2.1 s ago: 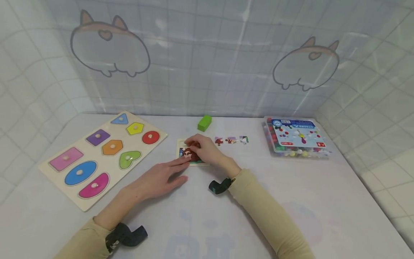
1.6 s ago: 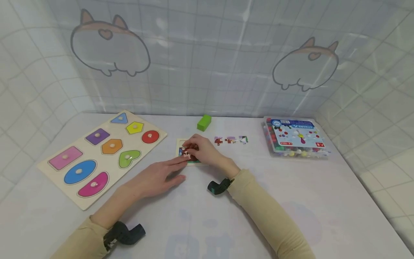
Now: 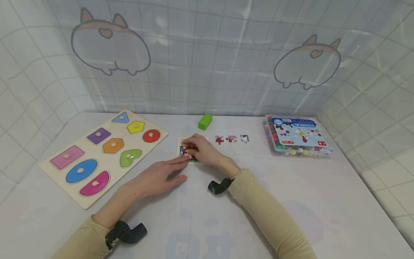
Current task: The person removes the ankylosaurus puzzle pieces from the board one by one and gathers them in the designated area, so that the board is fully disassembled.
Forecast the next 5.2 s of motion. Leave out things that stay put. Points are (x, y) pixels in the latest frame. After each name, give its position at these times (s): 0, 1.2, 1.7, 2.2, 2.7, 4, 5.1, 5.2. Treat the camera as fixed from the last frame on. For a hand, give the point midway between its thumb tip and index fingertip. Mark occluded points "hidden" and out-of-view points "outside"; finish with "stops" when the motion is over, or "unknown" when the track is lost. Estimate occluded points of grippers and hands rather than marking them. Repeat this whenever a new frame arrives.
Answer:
blue and brown dinosaur-face puzzle piece: (184, 150) (185, 150) (185, 150) (197, 142) (224, 138) (221, 149) stops
right hand: (178, 149) (178, 147) (179, 147) (191, 139) (219, 137) (217, 148) stops

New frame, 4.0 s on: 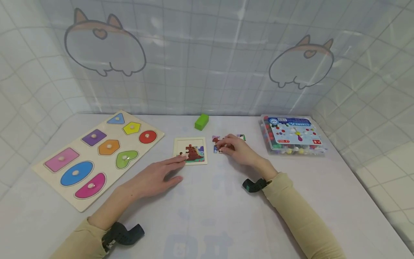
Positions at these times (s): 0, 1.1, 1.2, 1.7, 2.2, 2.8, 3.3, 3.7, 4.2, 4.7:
right hand: (213, 148) (212, 148) (212, 148) (212, 148) (213, 148) (213, 144) (198, 140) (185, 144) (185, 147) (184, 148)

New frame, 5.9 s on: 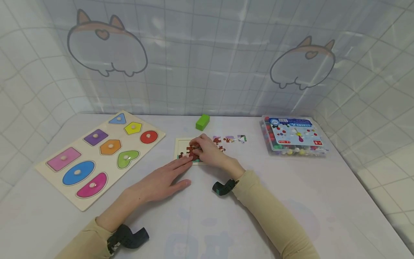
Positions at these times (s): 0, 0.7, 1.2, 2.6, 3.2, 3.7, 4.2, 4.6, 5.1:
brown dinosaur-body puzzle piece: (191, 150) (192, 149) (192, 147) (191, 148) (206, 143) (229, 143) (231, 149) stops
right hand: (185, 148) (186, 148) (185, 148) (184, 146) (200, 140) (224, 142) (226, 148) stops

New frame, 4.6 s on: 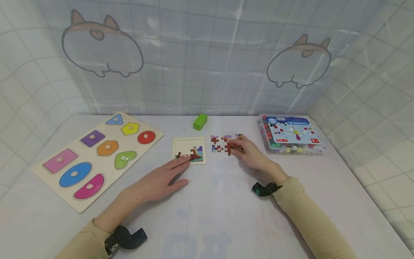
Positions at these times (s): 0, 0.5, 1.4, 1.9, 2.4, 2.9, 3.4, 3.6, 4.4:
left hand: (183, 174) (182, 174) (183, 174) (188, 173) (191, 174) stops
right hand: (224, 147) (224, 147) (225, 147) (225, 147) (226, 146) (225, 145) (208, 141) (197, 140) (190, 148)

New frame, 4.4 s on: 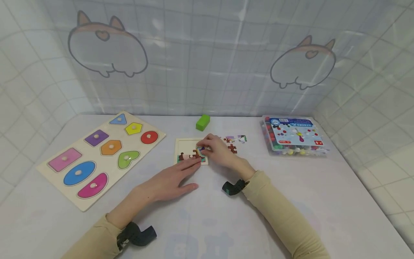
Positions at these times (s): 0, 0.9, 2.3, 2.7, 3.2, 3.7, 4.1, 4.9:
purple and blue dinosaur-tail puzzle piece: (201, 151) (201, 150) (201, 150) (201, 150) (202, 147) (229, 143) (244, 144) (245, 149)
right hand: (193, 149) (194, 150) (194, 150) (193, 150) (196, 147) (223, 142) (238, 144) (239, 150)

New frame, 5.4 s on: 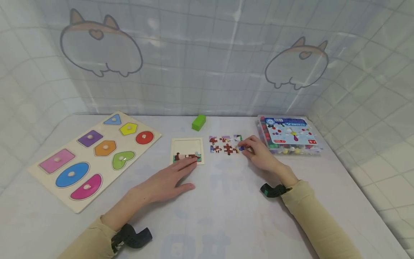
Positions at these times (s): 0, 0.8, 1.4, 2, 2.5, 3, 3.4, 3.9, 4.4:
right hand: (235, 149) (235, 149) (235, 150) (236, 148) (235, 149) (235, 148) (235, 147) (212, 145) (178, 152)

